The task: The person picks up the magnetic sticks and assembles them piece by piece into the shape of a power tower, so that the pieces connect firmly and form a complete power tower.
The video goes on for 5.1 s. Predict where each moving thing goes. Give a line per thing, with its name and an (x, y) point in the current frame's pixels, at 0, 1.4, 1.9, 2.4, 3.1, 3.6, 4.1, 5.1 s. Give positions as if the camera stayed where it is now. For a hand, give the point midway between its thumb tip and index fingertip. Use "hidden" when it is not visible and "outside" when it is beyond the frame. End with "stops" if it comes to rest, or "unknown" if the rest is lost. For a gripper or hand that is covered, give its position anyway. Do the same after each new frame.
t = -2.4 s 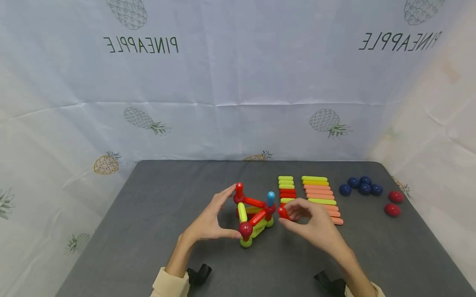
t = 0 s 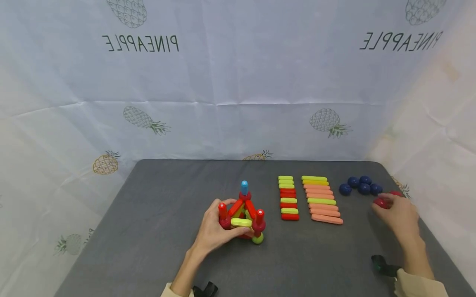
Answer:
magnetic stick tower: (242, 216) (244, 216) (245, 216) (245, 215) (245, 216) (245, 216) (246, 216) (255, 218)
short red magnetic stick: (260, 215) (260, 215) (260, 215) (260, 215) (260, 215) (260, 215) (260, 215) (272, 209)
red magnetic ball: (382, 202) (262, 207) (262, 206) (262, 206) (262, 206) (262, 206) (262, 206) (273, 198)
red magnetic ball: (397, 194) (397, 194) hidden hidden (301, 160) (247, 178) (246, 179) (244, 184)
left hand: (242, 217) (244, 216) (243, 217) (243, 217) (242, 217) (244, 217) (235, 222) (240, 228)
right hand: (372, 198) (256, 213) (364, 166) unknown

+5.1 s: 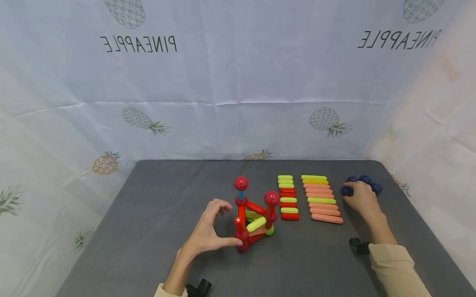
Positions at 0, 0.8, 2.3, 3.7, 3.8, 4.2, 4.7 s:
magnetic stick tower: (254, 218) (250, 226) (255, 215) (253, 209) stops
dark blue magnetic ball: (347, 191) (250, 210) (236, 202) stops
long pink magnetic stick: (327, 219) (327, 219) (324, 210) (306, 198) (289, 201) (243, 214) (246, 210)
left hand: (239, 228) (241, 222) (240, 231) (239, 216) stops
right hand: (347, 193) (247, 216) (311, 208) (301, 204) (286, 209) (244, 222) (247, 217)

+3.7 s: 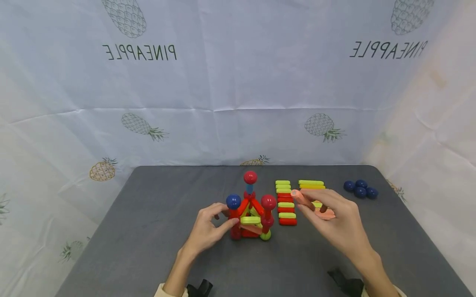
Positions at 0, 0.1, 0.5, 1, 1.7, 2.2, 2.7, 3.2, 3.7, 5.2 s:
short red magnetic stick: (268, 213) (268, 213) (268, 213) (268, 213) (268, 213) (268, 213) (251, 225) (235, 225) (233, 225) hidden
red magnetic ball: (269, 202) (269, 202) (269, 202) (269, 202) (269, 202) (269, 202) (252, 213) (235, 214) (232, 214) (231, 213)
red magnetic ball: (251, 177) (251, 177) (251, 177) (251, 177) (251, 177) (251, 177) (263, 183) (268, 197) (270, 203) (273, 203)
dark blue magnetic ball: (234, 201) (234, 201) (234, 201) (234, 201) (234, 201) (234, 201) (227, 189) (235, 181) (242, 181) (242, 182)
long pink magnetic stick: (303, 200) (286, 203) (241, 216) (243, 212) (244, 209) (252, 212) (236, 208) (235, 198) (238, 199) (238, 199)
long pink magnetic stick: (325, 215) (325, 215) (325, 215) (325, 215) (325, 215) (325, 215) (325, 215) (325, 215) (316, 215) (246, 222)
short blue magnetic stick: (250, 188) (250, 188) (250, 188) (250, 188) (250, 188) (250, 188) (262, 194) (267, 208) (269, 215) hidden
left hand: (237, 220) (237, 219) (237, 219) (236, 218) (236, 219) (235, 223) (228, 214) (237, 217) (239, 221) (230, 219)
right hand: (298, 206) (283, 210) (242, 224) (245, 220) (245, 217) (271, 222) (251, 233) (275, 225) (314, 220) (243, 229)

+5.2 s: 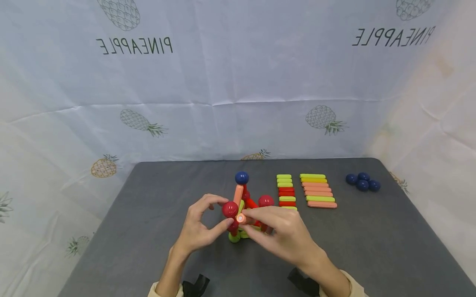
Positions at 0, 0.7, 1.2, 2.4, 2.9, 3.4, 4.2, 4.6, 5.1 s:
short red magnetic stick: hidden hidden (229, 220) (229, 220) (229, 220) (229, 220) (221, 201) hidden hidden
red magnetic ball: (230, 210) (228, 210) (227, 209) (227, 207) (227, 208) (227, 207) (220, 190) stops
red magnetic ball: (266, 201) (266, 201) (266, 201) (278, 205) (284, 190) (265, 202) (250, 209) (243, 216) (243, 216)
dark blue magnetic ball: (242, 178) (242, 178) (242, 178) (242, 178) (242, 178) (242, 178) (252, 177) (253, 184) (254, 184)
long pink magnetic stick: (244, 219) (239, 213) (248, 214) (248, 214) (248, 214) (248, 214) (235, 209) (230, 209) (230, 209)
short blue magnetic stick: hidden (270, 214) (270, 214) (270, 206) (271, 201) (264, 216) (249, 221) (244, 229) (243, 228)
left hand: (229, 215) (227, 215) (226, 214) (226, 212) (227, 212) (239, 219) (225, 212) (232, 217) (233, 218)
right hand: (241, 226) (240, 221) (289, 206) (271, 209) (277, 188) (262, 205) (248, 230) (266, 228) (318, 209)

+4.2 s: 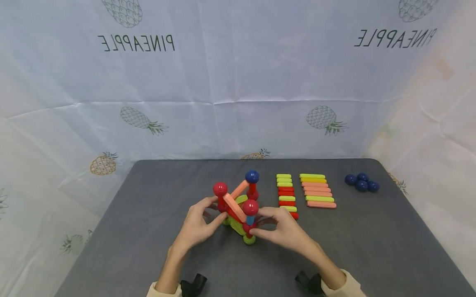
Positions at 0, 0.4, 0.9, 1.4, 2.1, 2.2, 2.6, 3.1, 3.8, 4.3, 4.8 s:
red magnetic ball: (220, 189) (220, 189) (220, 188) (219, 183) (229, 175) (232, 175) (232, 175) (232, 175) (232, 175) (232, 175) (237, 175)
red magnetic ball: (250, 208) (243, 215) (243, 215) (234, 213) (223, 207) (223, 207) (223, 207) (220, 206) (222, 209) (223, 209) (217, 202)
dark blue magnetic ball: (252, 177) (254, 183) (254, 184) (254, 185) (256, 194) (258, 195) (258, 195) (258, 195) (258, 195) (258, 195) (255, 202)
long pink magnetic stick: (235, 208) (230, 208) (230, 208) (225, 200) (227, 191) stops
long pink magnetic stick: (321, 205) (321, 205) (315, 204) (315, 204) (313, 202) (306, 192) (276, 190) (236, 217) (234, 210) (243, 210) (238, 211)
short blue magnetic stick: (250, 219) (244, 227) (244, 226) (235, 225) (223, 218) (225, 218) (224, 216) (223, 215) (224, 218) (226, 218) (220, 212)
left hand: (225, 211) (232, 216) (233, 216) (230, 213) (228, 209) (228, 209) (227, 210) (224, 219) (226, 220) (226, 223) (222, 218)
right hand: (248, 229) (266, 227) (317, 209) (318, 208) (312, 205) (306, 196) (273, 197) (236, 222) (233, 218) (259, 213) (257, 220)

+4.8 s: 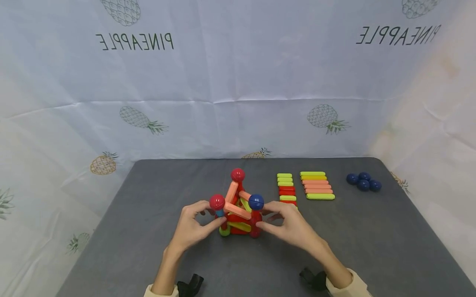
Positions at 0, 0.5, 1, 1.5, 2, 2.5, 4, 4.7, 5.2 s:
short red magnetic stick: hidden hidden hidden hidden hidden hidden (256, 208) (255, 222) hidden
red magnetic ball: (237, 175) (235, 176) (235, 176) (235, 176) (235, 176) (235, 176) (255, 197) (255, 211) (255, 207)
red magnetic ball: (217, 202) (218, 206) (218, 206) (218, 206) (218, 206) (218, 206) (227, 177) (239, 181) (239, 178)
dark blue magnetic ball: (256, 202) (257, 203) (257, 203) (257, 203) (257, 203) hidden (219, 211) (215, 210) (217, 205)
long pink magnetic stick: (245, 196) (244, 197) (244, 197) (244, 197) hidden hidden (240, 212) (236, 219) (229, 211)
long pink magnetic stick: (231, 191) (230, 192) (230, 192) (230, 192) (230, 192) (230, 192) (240, 195) (246, 203) hidden
long pink magnetic stick: (238, 211) (238, 213) (238, 213) (238, 213) (238, 213) (238, 213) hidden (232, 200) hidden
short blue magnetic stick: (219, 213) (219, 216) (220, 217) (220, 217) (222, 217) (222, 217) hidden (241, 191) hidden
short red magnetic stick: (289, 215) (288, 214) (290, 217) (288, 200) (238, 201) (236, 206) (224, 193) (228, 194) (229, 190)
short lime green magnetic stick: (287, 209) (287, 209) (287, 209) (287, 209) hidden hidden (288, 209) (274, 193) (238, 203)
left hand: (222, 218) (223, 220) (224, 221) (224, 221) (226, 221) (225, 221) (227, 216) (239, 217) (240, 219)
right hand: (258, 221) (290, 224) (290, 223) (286, 206) (239, 207) (235, 213) (286, 215) (269, 198) (229, 212)

